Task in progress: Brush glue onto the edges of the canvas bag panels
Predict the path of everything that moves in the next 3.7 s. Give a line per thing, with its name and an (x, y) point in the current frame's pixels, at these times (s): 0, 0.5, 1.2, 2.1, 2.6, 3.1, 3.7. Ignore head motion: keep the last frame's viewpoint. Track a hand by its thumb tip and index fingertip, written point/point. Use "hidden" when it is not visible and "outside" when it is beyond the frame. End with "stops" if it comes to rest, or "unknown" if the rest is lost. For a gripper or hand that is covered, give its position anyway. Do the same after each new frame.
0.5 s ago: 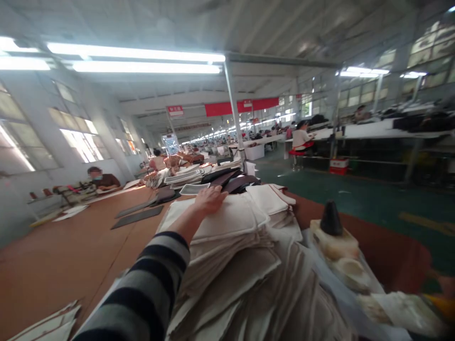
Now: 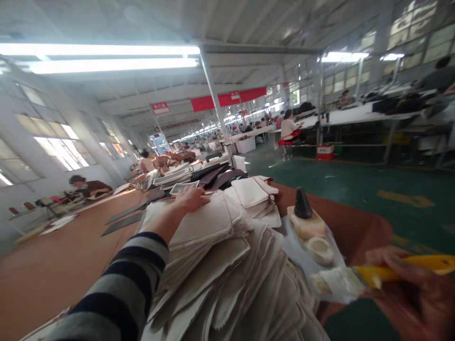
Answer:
yellow-handled glue brush: hidden (359, 245) (318, 245) (342, 306) hidden hidden (267, 263)
cream canvas bag panel: (192, 218) (196, 276) (189, 298) (160, 320) (192, 340) outside outside
left hand: (209, 199)/(205, 197) (233, 235)/(231, 239) (249, 272)/(252, 272) (246, 302)/(244, 299) unknown

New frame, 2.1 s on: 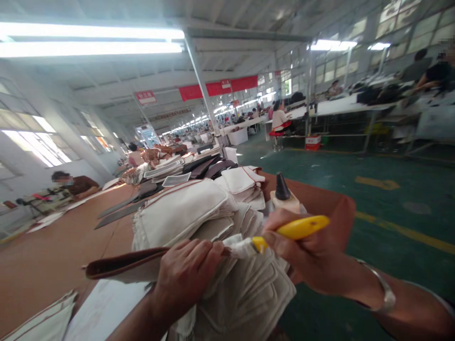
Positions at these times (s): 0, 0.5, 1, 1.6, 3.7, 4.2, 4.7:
yellow-handled glue brush: (276, 237) hidden hidden (242, 229) hidden hidden (304, 215)
cream canvas bag panel: (156, 265) (181, 284) (201, 299) (205, 302) outside hidden hidden

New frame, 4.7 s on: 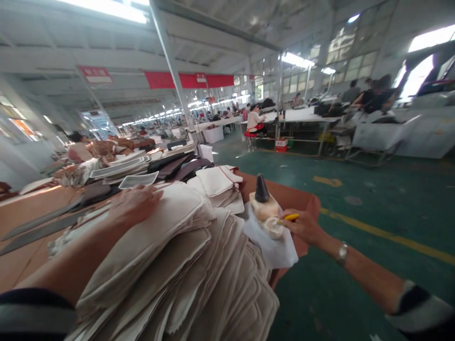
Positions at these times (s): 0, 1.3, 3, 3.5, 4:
yellow-handled glue brush: (286, 220) (286, 175) (361, 206) (294, 198) (264, 195)
cream canvas bag panel: (146, 237) (165, 236) (90, 321) (162, 273) (154, 300)
left hand: (164, 192)/(158, 192) (186, 186)/(186, 185) (204, 225)/(205, 220) (79, 212)/(92, 211) (167, 217)/(158, 236)
right hand: (281, 221)/(279, 222) (291, 164)/(290, 174) (336, 198)/(332, 209) unknown

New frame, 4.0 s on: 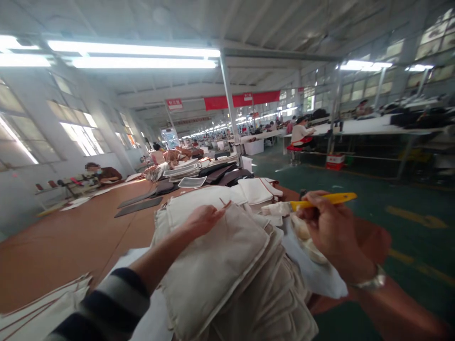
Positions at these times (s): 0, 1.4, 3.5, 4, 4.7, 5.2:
yellow-handled glue brush: (307, 204) (297, 197) hidden hidden (327, 236) (297, 223)
cream canvas bag panel: (213, 263) (208, 277) (77, 287) stops
cream canvas bag panel: (188, 201) (188, 201) (188, 201) (212, 200) (232, 287) (233, 287)
left hand: (223, 209)/(215, 222) (248, 238)/(254, 234) (126, 207)/(129, 200) (214, 188)/(210, 185) (226, 248)/(228, 251) (249, 247)/(245, 251)
right hand: (309, 194)/(309, 200) (293, 186)/(292, 195) unknown

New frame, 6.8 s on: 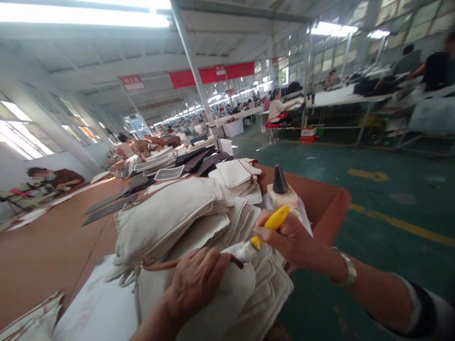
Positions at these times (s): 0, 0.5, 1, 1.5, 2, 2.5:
yellow-handled glue brush: (262, 235) (279, 217) (294, 200) (245, 209) (254, 199) (284, 206)
cream canvas bag panel: (196, 294) (144, 259) (200, 292) (210, 291) (213, 286) (185, 310)
left hand: (226, 264)/(229, 261) (26, 86)/(134, 168) (209, 238)/(203, 237) (219, 240)/(220, 239) (220, 239)/(222, 240) (225, 281)/(232, 272)

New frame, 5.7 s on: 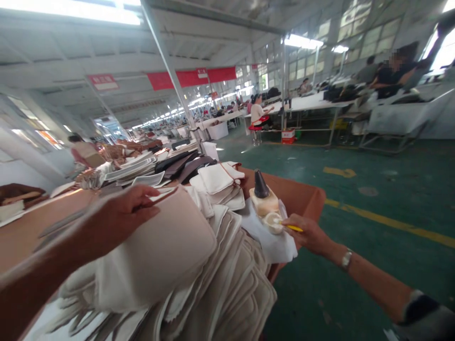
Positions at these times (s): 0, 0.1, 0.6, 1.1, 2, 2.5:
yellow-handled glue brush: (288, 225) (291, 237) (310, 218) (248, 222) (293, 218) (320, 216)
cream canvas bag panel: hidden (162, 273) (167, 309) (168, 329) hidden outside
right hand: (287, 230)/(281, 227) (293, 239)/(286, 236) (305, 211)/(306, 216) (248, 214)/(248, 221) unknown

